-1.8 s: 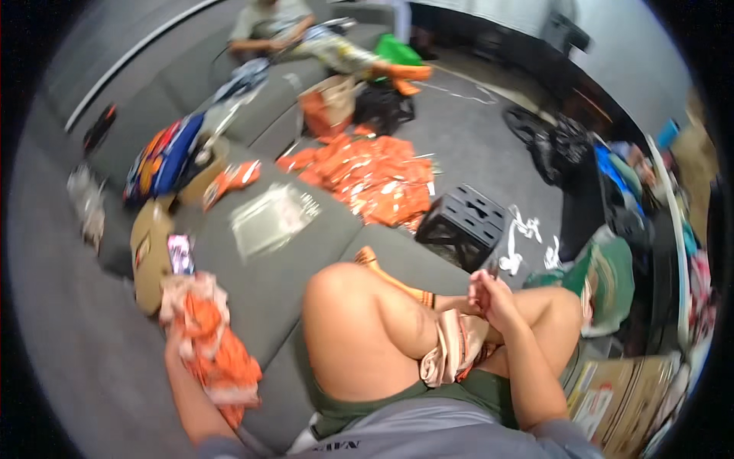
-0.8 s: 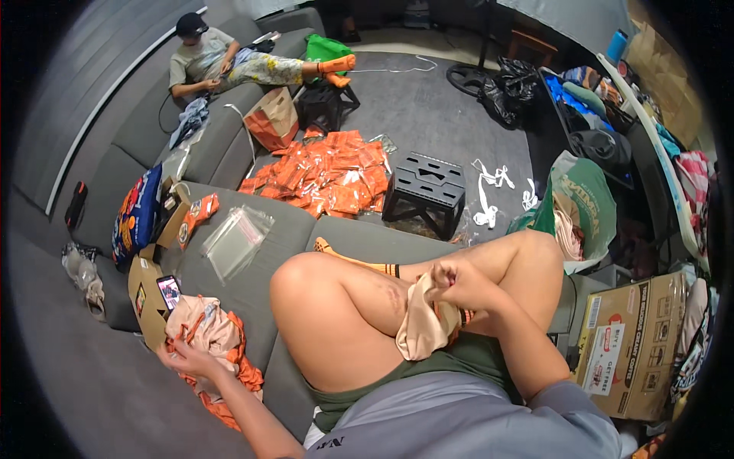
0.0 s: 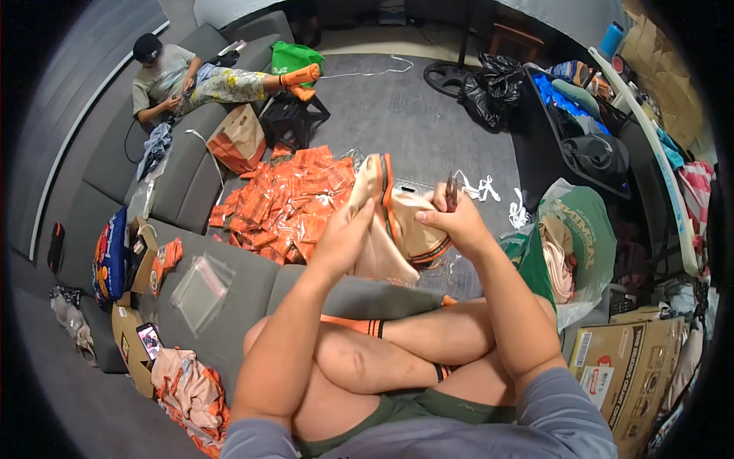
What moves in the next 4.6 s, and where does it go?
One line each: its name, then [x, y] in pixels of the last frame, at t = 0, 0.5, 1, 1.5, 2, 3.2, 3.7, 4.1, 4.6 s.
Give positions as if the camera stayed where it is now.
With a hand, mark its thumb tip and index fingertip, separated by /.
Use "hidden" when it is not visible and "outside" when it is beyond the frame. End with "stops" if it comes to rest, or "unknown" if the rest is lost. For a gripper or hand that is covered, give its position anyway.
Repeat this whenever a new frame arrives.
beige garment with orange and black trim: [392, 224] [393, 215] [387, 213] [381, 230] [364, 225] [395, 236] [409, 252] [400, 246] [393, 248]
small thread snips: [451, 193] [444, 202] [466, 188] [406, 232] [396, 245] [453, 200] [444, 200] [438, 201] [436, 203]
left hand: [375, 207]/[382, 199] [358, 205]/[363, 192] [332, 186]/[340, 186] [371, 207]/[376, 212] [340, 187]/[346, 194] [388, 229]/[390, 228] [400, 240]/[398, 243] [382, 223]/[382, 228] [381, 222]/[382, 229]
right hand: [417, 220]/[441, 212] [412, 221]/[435, 218] [434, 198]/[455, 200] [386, 243]/[405, 243] [384, 263]/[404, 256] [427, 220]/[449, 216] [412, 229]/[427, 225] [423, 199]/[420, 214] [418, 203]/[414, 224]

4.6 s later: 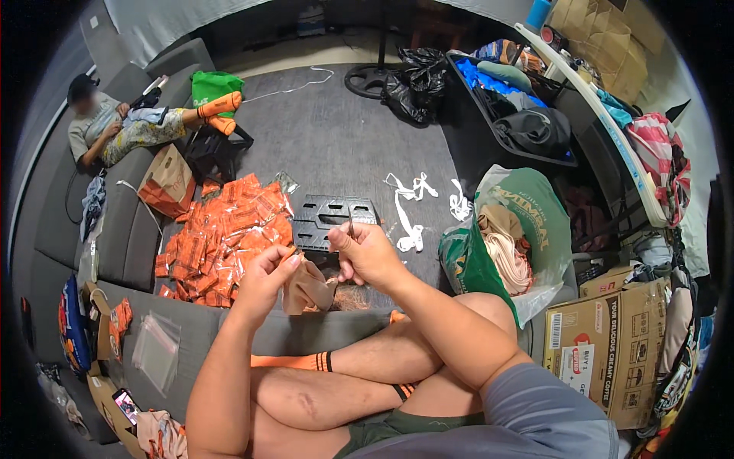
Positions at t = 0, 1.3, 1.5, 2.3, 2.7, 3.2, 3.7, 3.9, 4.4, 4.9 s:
beige garment with orange and black trim: [307, 287] [301, 290] [303, 285] [299, 294] [287, 290] [284, 291] [281, 291] [284, 293] [299, 293] [287, 284]
small thread snips: [351, 225] [344, 242] [343, 245] [344, 240] [315, 268] [310, 267] [308, 266] [311, 271] [328, 255] [337, 262]
left hand: [296, 258]/[299, 263] [292, 266]/[296, 265] [284, 261]/[291, 264] [311, 271]/[312, 261] [275, 246]/[281, 242] [261, 244]/[268, 238] [259, 242]/[265, 236] [265, 245]/[272, 239] [297, 270]/[295, 261] [279, 248]/[281, 249]
right hand: [330, 231]/[333, 251] [313, 272]/[310, 266] [316, 261]/[315, 260] [320, 252]/[319, 251] [303, 275]/[298, 267] [296, 276]/[295, 271] [302, 274]/[299, 264] [300, 279]/[299, 270] [308, 261]/[309, 258] [315, 277]/[329, 276]

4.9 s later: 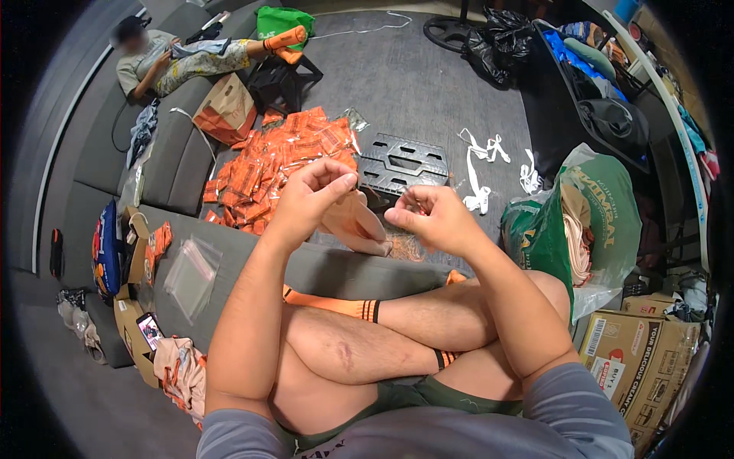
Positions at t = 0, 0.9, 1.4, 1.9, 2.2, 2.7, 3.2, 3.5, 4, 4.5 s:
small thread snips: [413, 205] [379, 197] [377, 195] [394, 199] [394, 198] [387, 203] stops
left hand: [352, 179]/[353, 180] [346, 173]/[347, 171] [338, 167]/[343, 166] [347, 179]/[352, 188] [352, 184]/[359, 191] [350, 184]/[360, 194] [357, 188]/[364, 202] [360, 189]/[364, 205] [360, 189]/[364, 206] [356, 185]/[364, 200]
right hand: [387, 217]/[400, 218] [381, 208]/[378, 194] [380, 210]/[376, 189] [378, 206]/[377, 203] [384, 205]/[381, 199] [384, 221]/[385, 191] [386, 221]/[389, 194] stops

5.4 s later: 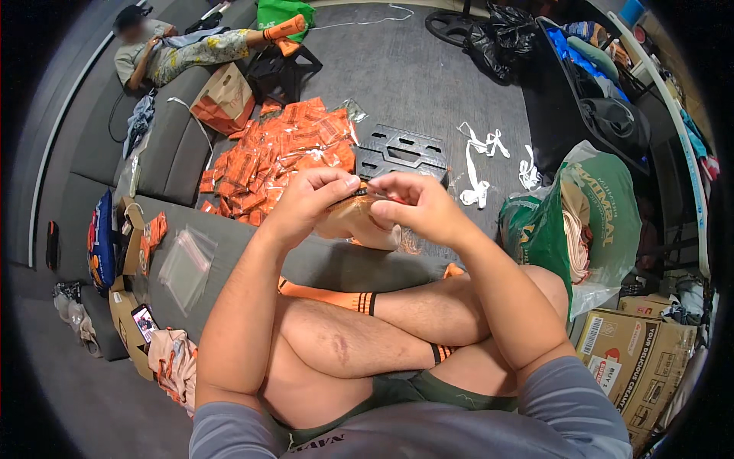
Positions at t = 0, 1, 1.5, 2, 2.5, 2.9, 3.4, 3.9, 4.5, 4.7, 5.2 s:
beige garment with orange and black trim: [356, 218] [360, 219] [346, 207] [351, 215] [349, 212] [352, 212] stops
small thread snips: [388, 195] [427, 154] [389, 218] [382, 198] [384, 204] [386, 202] stops
left hand: [351, 180]/[361, 194] [353, 181]/[356, 195] [340, 166]/[349, 177] [348, 174]/[358, 182] [345, 168]/[356, 179] [351, 166]/[363, 176] [355, 166]/[371, 176] [354, 165]/[373, 174] [357, 169]/[373, 178] [358, 170]/[374, 177] unknown
right hand: [376, 204]/[374, 190] [404, 166]/[405, 172] [369, 220]/[373, 224] [373, 207]/[366, 218] [373, 210]/[370, 220] [365, 211]/[372, 212] [367, 210]/[378, 206] [366, 211]/[386, 206] [364, 209]/[382, 204] [369, 205]/[382, 203] [370, 205]/[383, 203]

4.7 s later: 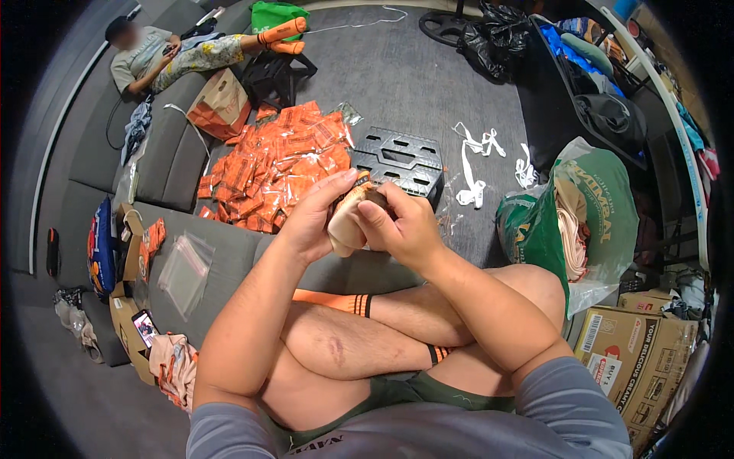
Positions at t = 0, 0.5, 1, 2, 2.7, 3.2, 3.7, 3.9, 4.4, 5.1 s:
beige garment with orange and black trim: [347, 215] [348, 215] [348, 215] [365, 209] [349, 207] [371, 210] [380, 218] [375, 234] [354, 248] [356, 181]
small thread snips: [378, 199] [379, 199] [384, 196] [423, 165] [406, 221] [416, 180] [399, 211] [384, 237] [372, 264] [403, 200]
right hand: [360, 208]/[374, 205] [362, 208]/[375, 206] [367, 205]/[373, 199] [393, 174]/[390, 173] [389, 250]/[372, 242] [388, 187]/[387, 180] [381, 212]/[374, 203] [382, 230]/[368, 219] [386, 254]/[365, 253] [380, 212]/[383, 200]

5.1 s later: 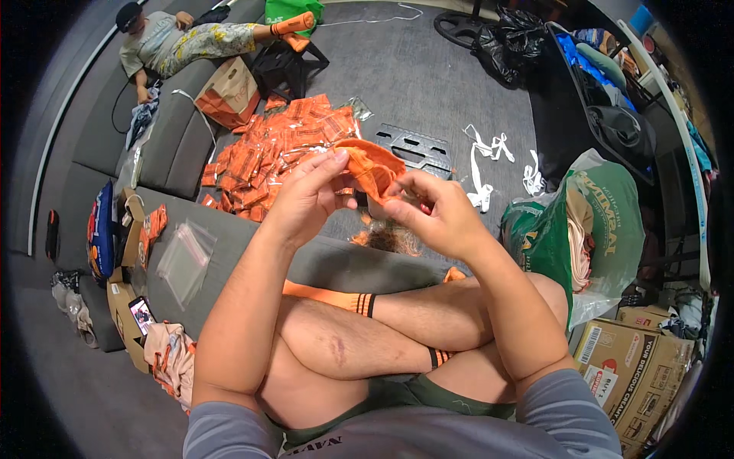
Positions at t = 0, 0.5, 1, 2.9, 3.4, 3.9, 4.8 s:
beige garment with orange and black trim: [369, 178] [370, 193] stops
small thread snips: [415, 201] [398, 189] [401, 189] [395, 202] [392, 198] [392, 197] hidden
left hand: [342, 152]/[359, 159] [347, 159]/[362, 169] [352, 162]/[366, 174] [360, 172]/[365, 170] unknown
right hand: [391, 212]/[395, 200] [388, 198]/[392, 169] [389, 195]/[395, 166] [381, 212]/[379, 206] [381, 212]/[387, 197] [383, 209]/[391, 193] unknown

